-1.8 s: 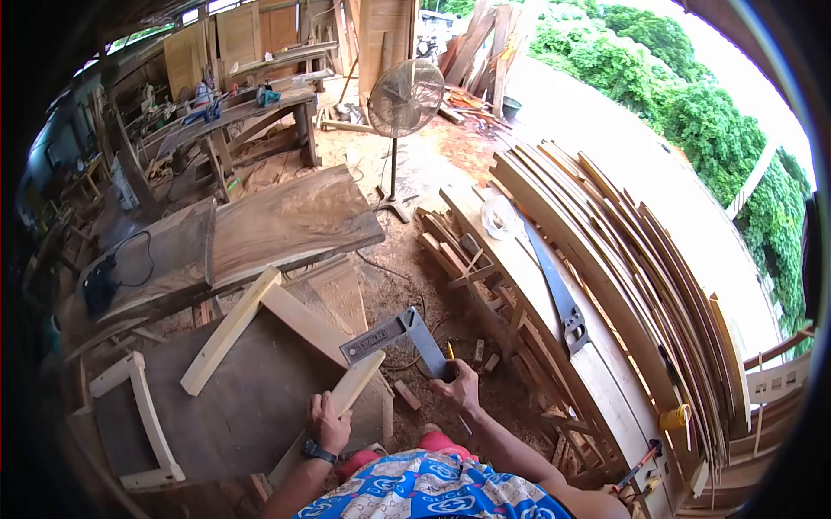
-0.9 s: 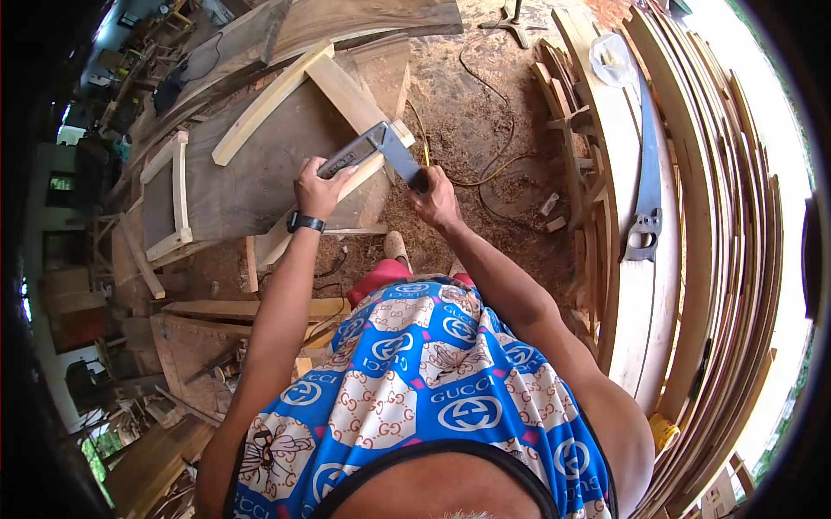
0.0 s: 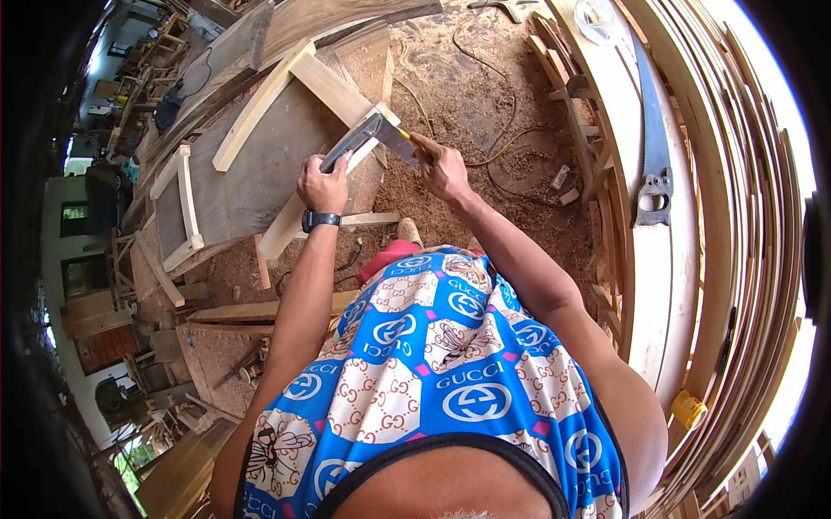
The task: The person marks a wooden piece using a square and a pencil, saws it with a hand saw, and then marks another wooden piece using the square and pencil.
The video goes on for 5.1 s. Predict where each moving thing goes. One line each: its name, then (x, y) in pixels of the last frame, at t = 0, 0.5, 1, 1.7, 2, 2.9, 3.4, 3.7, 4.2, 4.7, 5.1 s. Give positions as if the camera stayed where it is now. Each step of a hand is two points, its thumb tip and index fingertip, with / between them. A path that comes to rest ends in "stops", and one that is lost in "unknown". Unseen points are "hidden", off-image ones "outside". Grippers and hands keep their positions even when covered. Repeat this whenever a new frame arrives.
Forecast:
metal try square: (384, 130) (383, 126) (385, 124) (383, 123) (385, 123) (530, 175) (677, 295) (680, 294) (679, 312) stops
yellow pencil: (408, 136) (403, 125) (405, 126) (390, 106) (401, 118) (562, 183) hidden hidden hidden hidden hidden
wooden frame with two curved legs and wide crossbar: (332, 90) (332, 90) (332, 90) (332, 90) (332, 90) (332, 90) (332, 90) (332, 90) (332, 90) (332, 90) (332, 66)
hand saw: (654, 136) (654, 136) (654, 136) (654, 136) (654, 136) (654, 136) (654, 136) (654, 136) (654, 136) (654, 136) (683, 128)
left hand: (346, 152)/(326, 158) (345, 149)/(325, 155) (347, 149)/(327, 155) (349, 147)/(327, 154) (349, 146)/(326, 152) (439, 177)/(433, 178) (427, 156)/(419, 150) (407, 146)/(401, 143) (311, 127)/(304, 124) (261, 103)/(254, 108) (329, 53)/(327, 49)
right hand: (421, 150)/(413, 134) (416, 136)/(404, 120) (420, 141)/(407, 125) (407, 127)/(396, 106) (415, 133)/(402, 115) (521, 205)/(538, 185) (649, 290)/(654, 303) (655, 282)/(660, 289) (649, 237)/(658, 235) (632, 174)/(657, 173) (658, 197)/(669, 203)

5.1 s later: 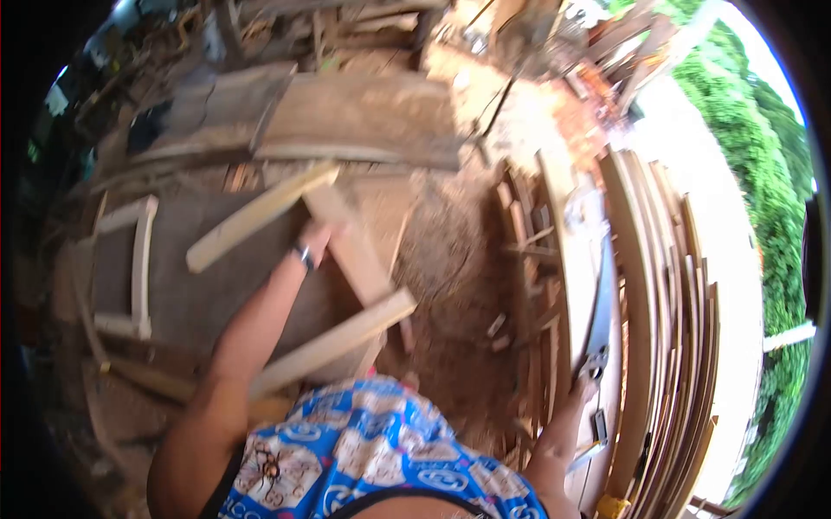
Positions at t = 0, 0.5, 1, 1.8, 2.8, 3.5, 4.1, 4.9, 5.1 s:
wooden frame with two curved legs and wide crossbar: (348, 243) (313, 199) (322, 191) (343, 181) (321, 185) (330, 189) (315, 168) (328, 181) (331, 178)
hand saw: (601, 318) (616, 330) (578, 319) (412, 320) (387, 400) (411, 423) (432, 363) (422, 390) (431, 418)
left hand: (344, 221)/(341, 212) (321, 197)/(309, 177) (359, 254)/(346, 242) (370, 246)/(351, 235) (343, 234)/(318, 225) (354, 237)/(326, 226) (356, 232)/(329, 223) (354, 237)/(333, 230) (357, 235)/(327, 224)
right hand: (576, 366)/(586, 370) (592, 383)/(591, 382) (553, 381)/(582, 356) (417, 348)/(424, 324) (434, 452)/(438, 421) (452, 463)/(455, 437) (438, 416)/(446, 379) (447, 428)/(447, 403) (468, 472)/(470, 444)

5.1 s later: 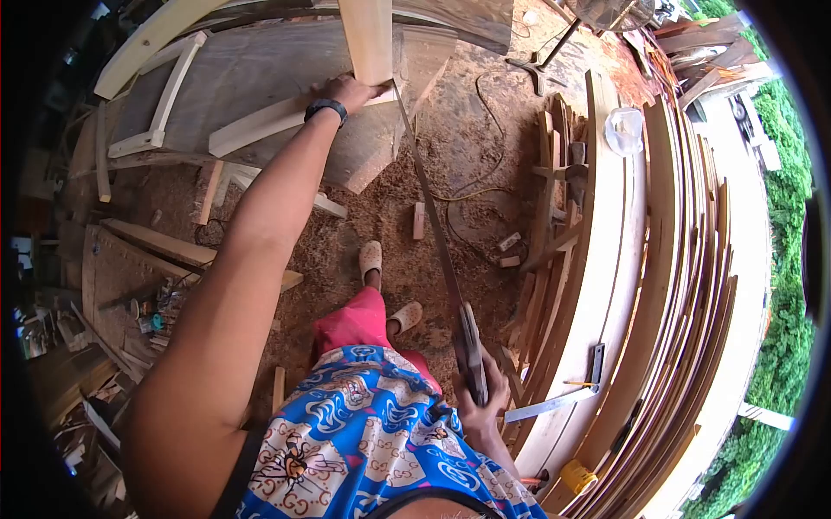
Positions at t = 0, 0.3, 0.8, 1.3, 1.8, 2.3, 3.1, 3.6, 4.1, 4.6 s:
wooden frame with two curved legs and wide crossbar: (367, 26) (370, 29) (375, 25) (373, 23) (375, 23) (375, 24) (373, 22) (376, 18) stops
hand saw: (444, 259) (417, 141) (429, 199) (439, 253) (430, 212) (411, 122) (421, 172) (411, 116) (414, 128) (434, 187)
left hand: (386, 85)/(355, 75) (372, 82)/(358, 78) (378, 85)/(357, 75) (387, 85)/(364, 78) (382, 86)/(364, 75) (382, 87)/(364, 75) (388, 86)/(368, 74) (385, 90)/(369, 78) outside outside
right hand: (462, 374)/(471, 339) (418, 209)/(433, 180) (435, 274)/(448, 246) (452, 367)/(465, 334) (435, 293)/(446, 265) (408, 170)/(417, 160) (425, 242)/(439, 212) (409, 167)/(427, 142) (400, 181)/(423, 155) (440, 263)/(447, 235)

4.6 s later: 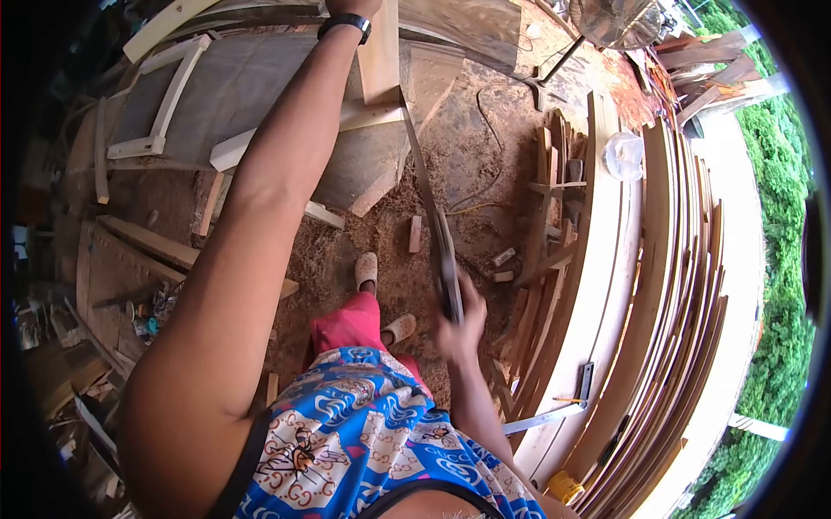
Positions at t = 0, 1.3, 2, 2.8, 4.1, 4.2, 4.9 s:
hand saw: (432, 218) (417, 187) (412, 131) (421, 206) (420, 171) (427, 211) (423, 220)
right hand: (435, 292)/(443, 265) (405, 261)/(431, 230) (400, 188)/(421, 171) (418, 291)/(439, 262) (422, 237)/(438, 211) (429, 290)/(447, 262) (424, 307)/(438, 287)

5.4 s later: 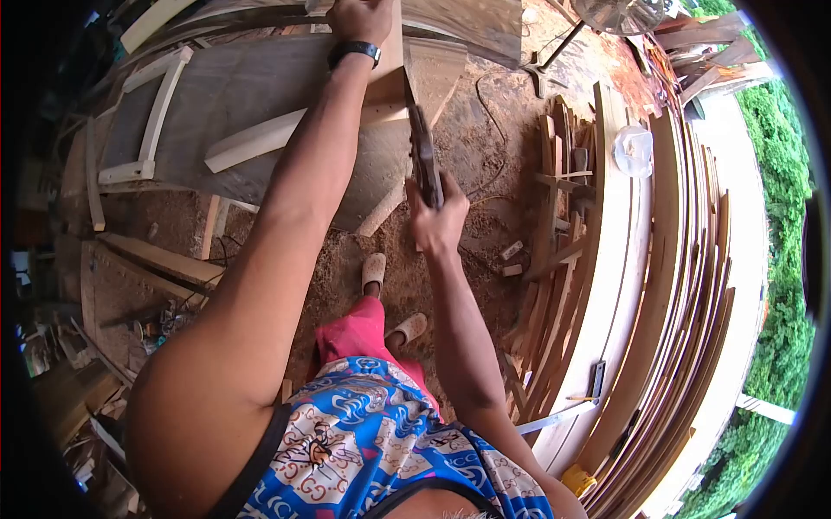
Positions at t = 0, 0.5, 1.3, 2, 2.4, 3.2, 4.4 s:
hand saw: (418, 127) (435, 200) (417, 129) (425, 106) (420, 90) (454, 219) (450, 233)
left hand: outside outside outside (379, 4)/(358, 19) (373, 27)/(359, 36) (388, 92)/(375, 75) (383, 88)/(370, 92)
right hand: (413, 185)/(427, 173) (439, 271)/(450, 249) (415, 179)/(432, 157) (431, 171)/(441, 155) (427, 151)/(439, 136) (465, 329)/(484, 296) (459, 326)/(467, 309)

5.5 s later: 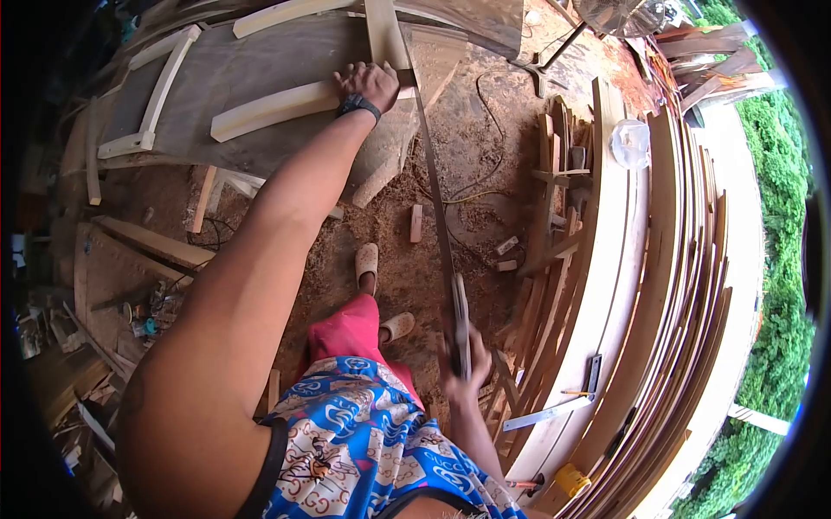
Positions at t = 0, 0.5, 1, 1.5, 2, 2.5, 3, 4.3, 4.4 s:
hand saw: (441, 234) (424, 108) (426, 121) (438, 233) (437, 230) (426, 121) (427, 119) (430, 159) (424, 119)
right hand: (443, 337)/(458, 318) (425, 185)/(440, 163) (428, 198)/(441, 174) (439, 353)/(456, 331) (438, 336)/(453, 316) (422, 195)/(432, 178) (429, 190)/(437, 170) (432, 244)/(443, 223) (424, 190)/(442, 161)

